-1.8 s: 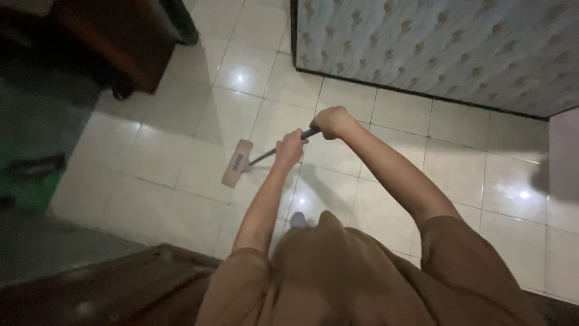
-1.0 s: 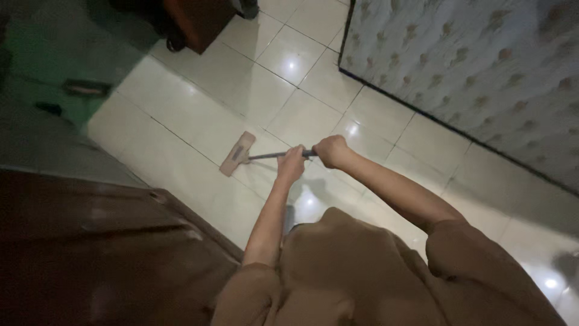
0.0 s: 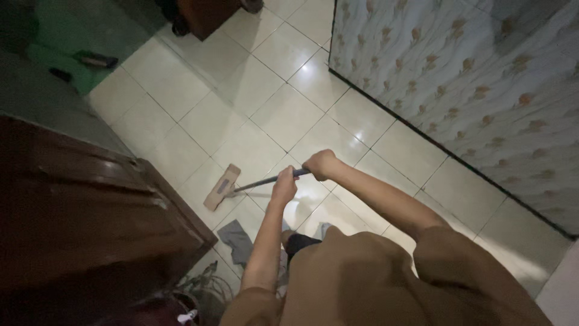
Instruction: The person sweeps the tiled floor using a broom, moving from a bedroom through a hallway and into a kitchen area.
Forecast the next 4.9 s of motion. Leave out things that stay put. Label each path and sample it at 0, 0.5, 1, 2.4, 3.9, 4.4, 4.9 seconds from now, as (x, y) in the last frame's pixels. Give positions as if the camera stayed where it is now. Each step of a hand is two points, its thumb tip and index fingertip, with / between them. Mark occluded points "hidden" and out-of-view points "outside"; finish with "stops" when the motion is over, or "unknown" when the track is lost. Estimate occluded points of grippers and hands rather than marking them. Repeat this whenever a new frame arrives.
flat mop with beige head and dark blue handle: (223, 188) (289, 136) (243, 154) (232, 182) (219, 182) (233, 144) (158, 150)
left hand: (295, 177)/(295, 174) (338, 171)/(340, 169) (316, 189)/(314, 182) (311, 182)/(310, 180) (291, 198)/(291, 191) (296, 168)/(300, 168) (238, 166)/(240, 163)
right hand: (319, 173)/(310, 173) (362, 184)/(356, 179) (342, 197)/(330, 190) (343, 182)/(327, 179) (318, 203)/(302, 192) (326, 178)/(311, 167) (258, 169)/(247, 161)

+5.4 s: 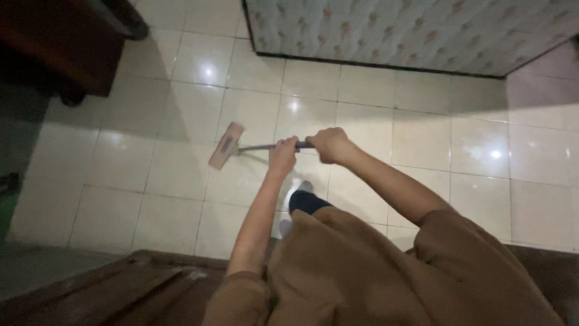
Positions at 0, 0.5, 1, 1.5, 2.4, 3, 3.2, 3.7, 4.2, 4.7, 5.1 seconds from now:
flat mop with beige head and dark blue handle: (228, 146) (299, 67) (303, 53) (325, 40) (212, 70) (331, 82) (339, 69) (343, 76) (304, 90) (286, 106) (358, 97)
left hand: (294, 149)/(296, 145) (319, 109)/(330, 108) (339, 96)/(342, 96) (330, 116)/(333, 113) (267, 135)/(268, 131) (333, 145)/(337, 144) (346, 144)/(348, 138) (359, 148)/(361, 142) (343, 134)/(343, 129) (348, 130)/(346, 127) (387, 131)/(389, 132)
right hand: (325, 153)/(312, 145) (338, 121)/(335, 117) (358, 104)/(355, 105) (334, 127)/(336, 121) (283, 154)/(278, 139) (339, 160)/(339, 157) (348, 154)/(349, 152) (372, 159)/(372, 152) (367, 143)/(351, 135) (377, 137)/(366, 132) (413, 146)/(407, 141)

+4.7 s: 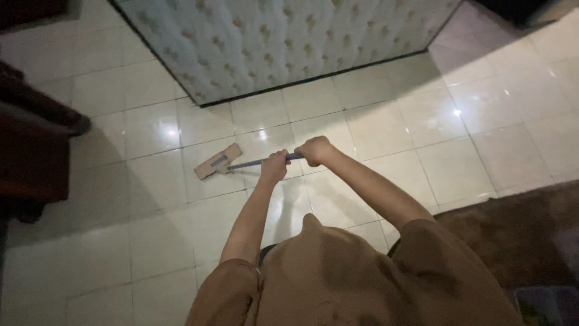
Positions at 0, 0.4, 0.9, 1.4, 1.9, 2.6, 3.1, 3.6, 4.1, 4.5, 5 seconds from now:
flat mop with beige head and dark blue handle: (219, 162) (281, 129) (256, 133) (194, 134) (131, 138) (204, 107) (161, 118) (118, 152) (196, 131) (222, 113) (212, 130)
left hand: (288, 160)/(286, 158) (322, 149)/(324, 148) (319, 162)/(318, 158) (262, 163)/(262, 158) (199, 169)/(201, 166) (244, 164)/(246, 165) (225, 162)/(224, 159) (192, 161)/(196, 160) (233, 160)/(238, 162) (259, 159)/(262, 159) (269, 157)/(269, 152)
right hand: (313, 159)/(302, 157) (347, 156)/(341, 153) (344, 171)/(333, 164) (281, 170)/(265, 159) (213, 180)/(203, 167) (253, 185)/(254, 174) (234, 174)/(233, 167) (206, 163)/(204, 160) (234, 175)/(239, 171) (270, 175)/(269, 169) (287, 163)/(284, 159)

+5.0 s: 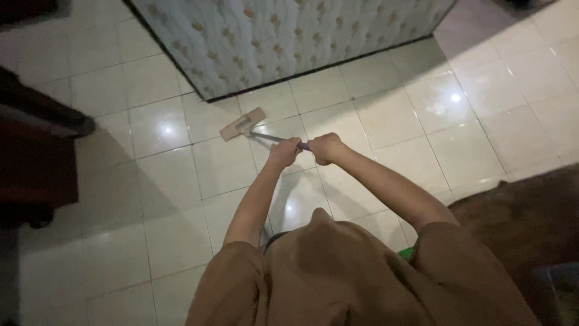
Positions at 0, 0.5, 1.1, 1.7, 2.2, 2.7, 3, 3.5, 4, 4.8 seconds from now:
flat mop with beige head and dark blue handle: (243, 125) (226, 149) (296, 108) (249, 121) (206, 195) (282, 134) (288, 103) (228, 118) (209, 124) (282, 101)
left hand: (300, 150)/(299, 145) (287, 166)/(289, 167) (331, 150)/(336, 150) (315, 160)/(314, 154) (291, 188)/(290, 182) (345, 163)/(347, 162) (338, 167)/(339, 158) (294, 158)/(291, 153) (260, 154)/(259, 149) (330, 149)/(330, 145)
right hand: (324, 155)/(318, 151) (314, 172)/(309, 167) (356, 164)/(353, 160) (340, 167)/(332, 160) (325, 180)/(312, 178) (381, 171)/(374, 167) (359, 179)/(354, 171) (316, 166)/(310, 162) (279, 161)/(279, 159) (349, 164)/(344, 155)

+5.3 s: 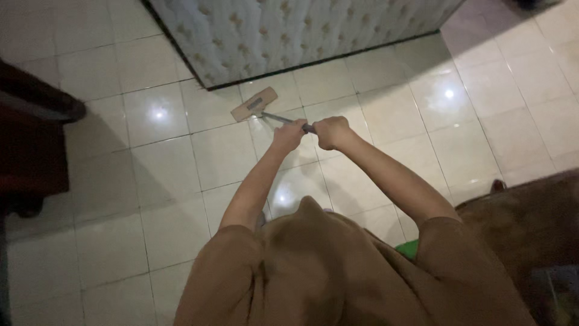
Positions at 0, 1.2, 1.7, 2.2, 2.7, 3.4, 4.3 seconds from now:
flat mop with beige head and dark blue handle: (254, 105) (277, 101) (242, 111) (212, 136) (254, 132) (297, 98) (268, 106)
left hand: (305, 132)/(305, 130) (331, 152)/(332, 149) (307, 153)/(307, 145) (282, 159)/(284, 155) (322, 149)/(326, 148) (340, 161)/(343, 157) (316, 152)/(317, 146)
right hand: (327, 139)/(319, 134) (354, 165)/(349, 156) (333, 161)/(325, 154) (312, 165)/(302, 159) (360, 153)/(349, 149) (357, 169)/(356, 172) (332, 158)/(332, 159)

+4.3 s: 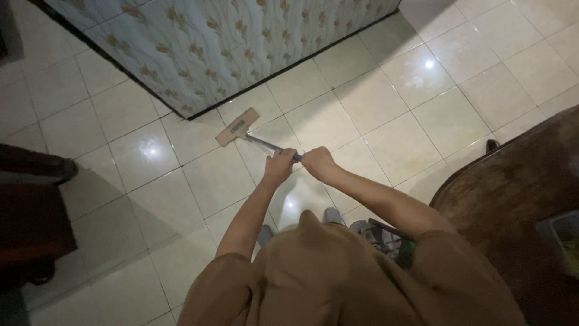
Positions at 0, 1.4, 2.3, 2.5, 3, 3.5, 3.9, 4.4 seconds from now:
flat mop with beige head and dark blue handle: (238, 128) (269, 118) (191, 179) (184, 195) (237, 153) (253, 115) (230, 133) (190, 186)
left hand: (295, 161)/(295, 155) (307, 153)/(311, 154) (271, 175)/(269, 171) (270, 183)/(268, 178) (308, 161)/(310, 157) (323, 165)/(320, 159) (304, 167)/(301, 164) (269, 180)/(267, 179)
right hand: (311, 163)/(312, 164) (329, 164)/(326, 162) (300, 170)/(290, 169) (298, 175)/(291, 176) (344, 158)/(335, 154) (346, 174)/(339, 164) (331, 178)/(321, 170) (298, 175)/(288, 175)

